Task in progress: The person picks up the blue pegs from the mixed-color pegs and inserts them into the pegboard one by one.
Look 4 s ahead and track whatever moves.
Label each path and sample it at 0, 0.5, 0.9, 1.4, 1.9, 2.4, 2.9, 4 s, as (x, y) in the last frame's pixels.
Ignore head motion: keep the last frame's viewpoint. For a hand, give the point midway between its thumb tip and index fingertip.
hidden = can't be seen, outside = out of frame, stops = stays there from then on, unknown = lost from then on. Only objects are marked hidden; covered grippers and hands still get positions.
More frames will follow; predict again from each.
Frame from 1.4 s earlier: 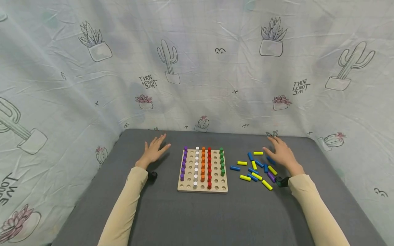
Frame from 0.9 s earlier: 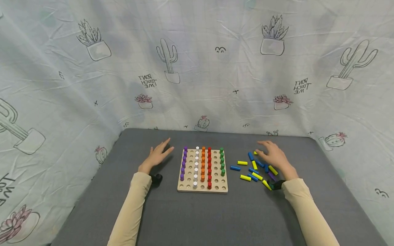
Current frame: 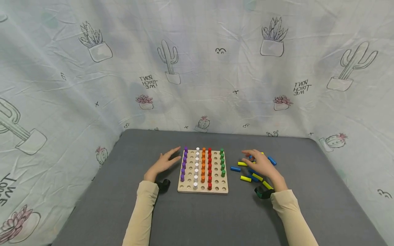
blue peg: (235, 169) (235, 169) (233, 168) (233, 168) (232, 166) (232, 160) (230, 156) (226, 149)
right hand: (241, 157) (235, 163) (232, 168) (232, 170) (231, 167) (230, 161) (228, 157) (224, 150)

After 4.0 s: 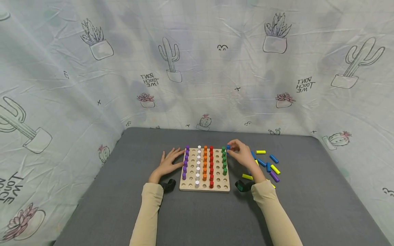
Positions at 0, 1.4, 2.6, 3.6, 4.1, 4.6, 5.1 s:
blue peg: (228, 148) (220, 146) (217, 148) stops
right hand: (226, 148) (217, 146) (216, 149) (219, 146) (226, 145) (233, 145) (242, 146)

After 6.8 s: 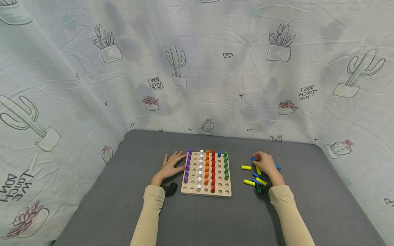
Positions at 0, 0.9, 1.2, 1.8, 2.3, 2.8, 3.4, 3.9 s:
blue peg: (254, 159) (252, 156) (250, 154) (246, 152) (240, 150) (234, 150) (230, 151) (226, 152)
right hand: (252, 160) (250, 157) (249, 154) (245, 153) (239, 151) (232, 152) (228, 152) (224, 153)

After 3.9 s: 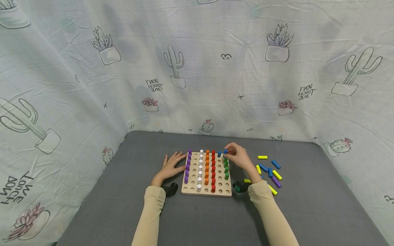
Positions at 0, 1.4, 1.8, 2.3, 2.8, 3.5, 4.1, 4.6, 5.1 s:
blue peg: (226, 152) (219, 157) stops
right hand: (223, 153) (218, 158) (217, 158) (217, 158) (220, 156) (227, 157) (237, 159) (244, 162) (249, 166)

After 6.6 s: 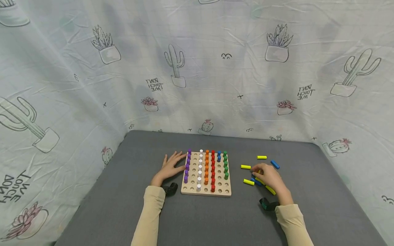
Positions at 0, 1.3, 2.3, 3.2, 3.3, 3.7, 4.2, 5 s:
blue peg: (254, 175) (253, 168) (249, 164) (239, 161) (237, 160) (232, 158) (227, 158) (220, 162)
right hand: (251, 173) (248, 169) (246, 165) (235, 162) (234, 161) (229, 159) (225, 157) (219, 160)

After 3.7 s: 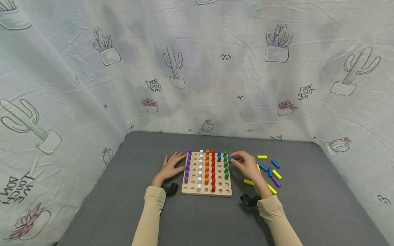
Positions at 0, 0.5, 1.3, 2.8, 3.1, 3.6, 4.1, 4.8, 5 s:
blue peg: (232, 159) (227, 158) (221, 162) (219, 164) stops
right hand: (230, 159) (225, 157) (219, 160) (218, 162) (219, 162) (225, 163) (231, 165) (238, 167) (240, 168)

